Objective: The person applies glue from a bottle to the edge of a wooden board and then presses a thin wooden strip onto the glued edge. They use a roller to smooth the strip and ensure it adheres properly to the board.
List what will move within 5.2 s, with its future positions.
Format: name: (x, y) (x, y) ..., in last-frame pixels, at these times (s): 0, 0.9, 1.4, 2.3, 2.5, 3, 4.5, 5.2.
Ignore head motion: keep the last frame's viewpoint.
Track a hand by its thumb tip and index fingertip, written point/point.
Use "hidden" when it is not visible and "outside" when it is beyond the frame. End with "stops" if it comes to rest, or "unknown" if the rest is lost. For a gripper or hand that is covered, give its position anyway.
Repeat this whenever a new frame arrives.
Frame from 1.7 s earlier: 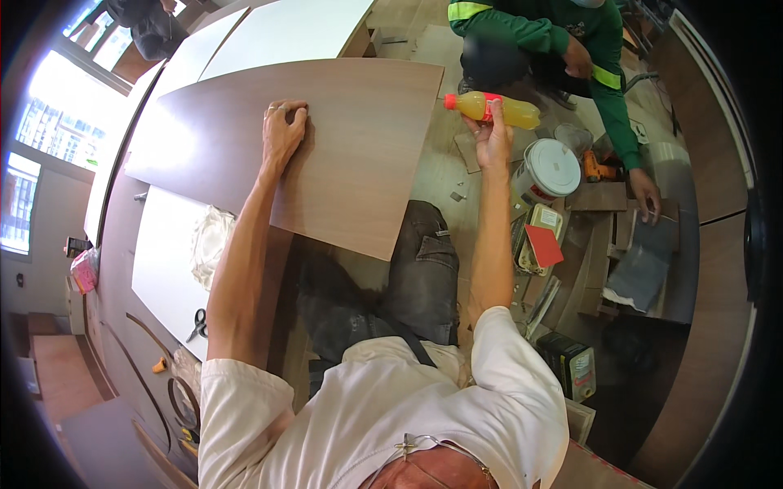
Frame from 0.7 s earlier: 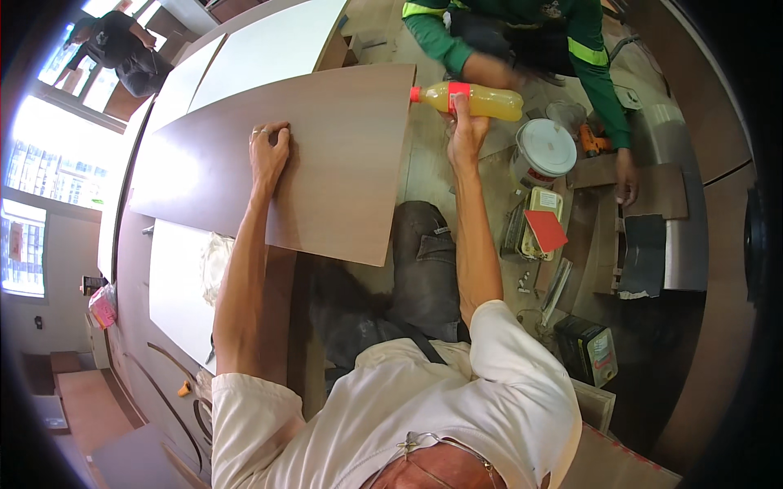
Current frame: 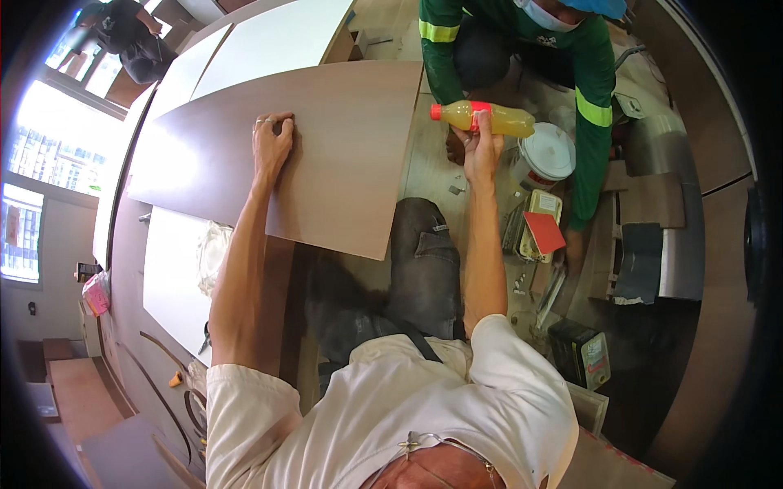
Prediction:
yellow glue bottle with red cap: (485, 119) (475, 112) (468, 127) (474, 127) (474, 128) (494, 124) (468, 139) (481, 138)
right hand: (484, 114)/(478, 108) (467, 110)/(472, 103) (460, 124)/(465, 118) (478, 121)/(467, 115) (467, 124)/(468, 118) (485, 120)/(485, 113) (454, 137)/(459, 130) (485, 134)/(475, 127)

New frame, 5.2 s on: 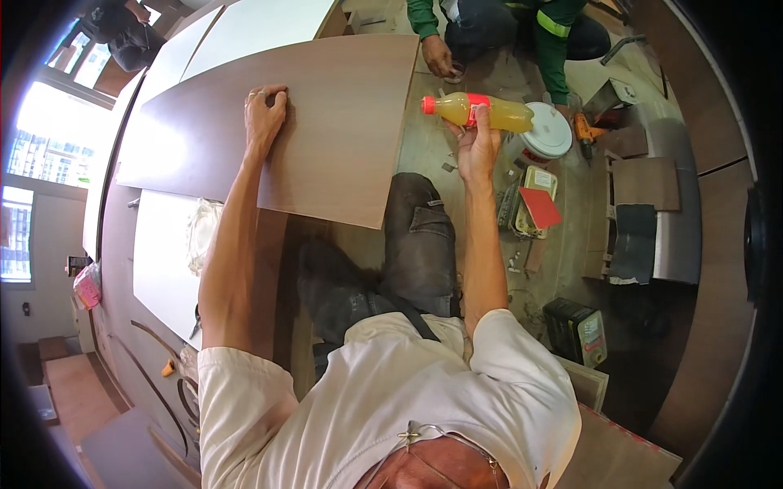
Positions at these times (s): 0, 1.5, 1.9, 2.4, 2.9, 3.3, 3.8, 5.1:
yellow glue bottle with red cap: (481, 111) (469, 113) (462, 131) (474, 119) (467, 143) (483, 130) (480, 112) (482, 117)
right hand: (485, 108)/(475, 100) (463, 110)/(462, 103) (459, 128)/(456, 121) (480, 114)/(468, 107) (460, 141)/(464, 127) (472, 132)/(475, 121) (484, 106)/(478, 100) (483, 112)/(475, 107)

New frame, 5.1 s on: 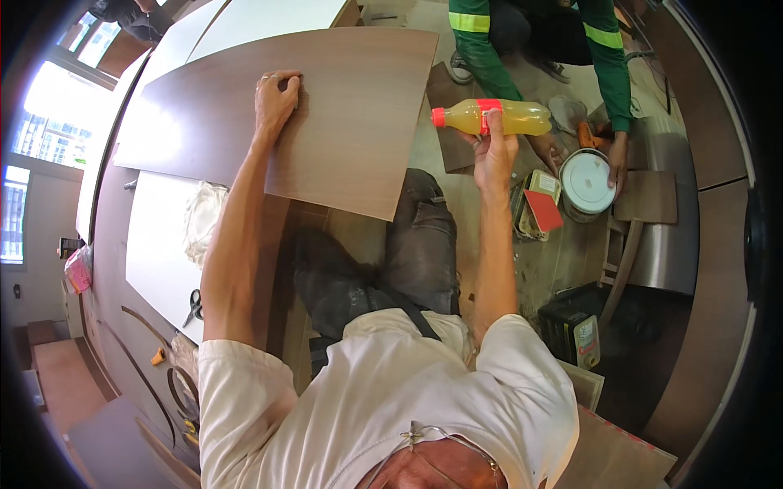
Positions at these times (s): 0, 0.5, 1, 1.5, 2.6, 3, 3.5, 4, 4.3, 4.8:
yellow glue bottle with red cap: (494, 117) (516, 121) (494, 125) (480, 142) (483, 116) (483, 146) (478, 139) (479, 142) (478, 164) (478, 137)
right hand: (496, 113)/(488, 107) (479, 121)/(496, 106) (505, 119)/(490, 111) (478, 140)/(474, 129) (474, 115)/(479, 105) (483, 143)/(475, 134) (485, 136)/(473, 127) (473, 141)/(477, 124) (471, 163)/(471, 148) (472, 134)/(472, 123)

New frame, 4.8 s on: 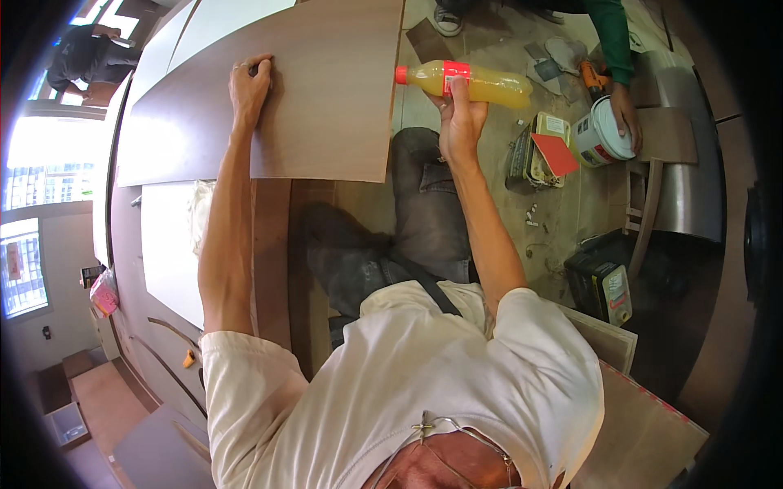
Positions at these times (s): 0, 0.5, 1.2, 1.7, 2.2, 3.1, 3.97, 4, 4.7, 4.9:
yellow glue bottle with red cap: (466, 82) (473, 104) (469, 128) (480, 131) (479, 117) (479, 121) (464, 148) (464, 156) (468, 104) (461, 152)
right hand: (459, 80)/(457, 68) (478, 101)/(464, 92) (457, 127)/(462, 112) (486, 127)/(468, 114) (480, 114)/(468, 106) (490, 113)/(474, 106) (454, 148)/(458, 126) (453, 157)/(457, 135) (445, 112)/(445, 101) (442, 150)/(444, 136)

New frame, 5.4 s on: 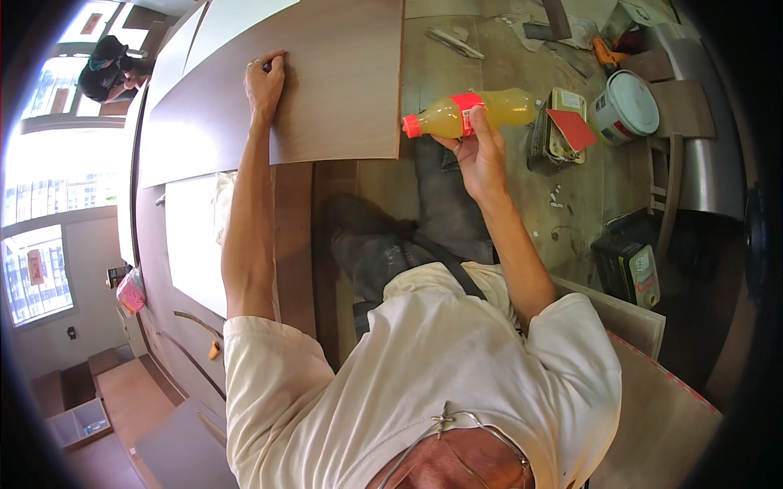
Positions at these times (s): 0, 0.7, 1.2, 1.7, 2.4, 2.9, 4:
yellow glue bottle with red cap: (472, 114) (475, 150) (475, 163) (476, 152) (480, 138) (477, 122) (473, 117)
right hand: (478, 107)/(461, 102) (457, 156)/(472, 124) (460, 164)/(472, 135) (463, 156)/(473, 130) (463, 143)/(474, 116) (459, 131)/(466, 110) (461, 117)/(463, 102)

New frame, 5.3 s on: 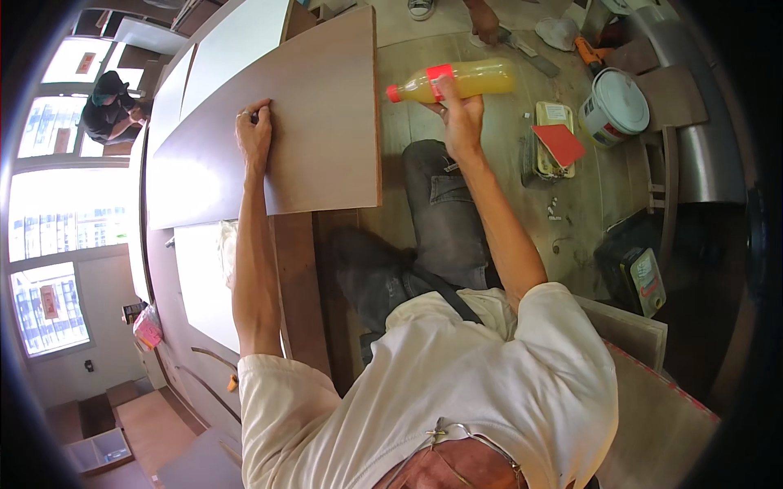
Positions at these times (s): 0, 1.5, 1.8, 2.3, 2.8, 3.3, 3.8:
yellow glue bottle with red cap: (453, 81) (449, 74) (451, 116) (450, 126) (439, 70) (438, 42) outside
right hand: (445, 78)/(441, 73) (450, 65)/(437, 64) (444, 116)/(440, 106) (436, 125)/(436, 115) (425, 66)/(426, 61) (423, 40)/(425, 35) outside

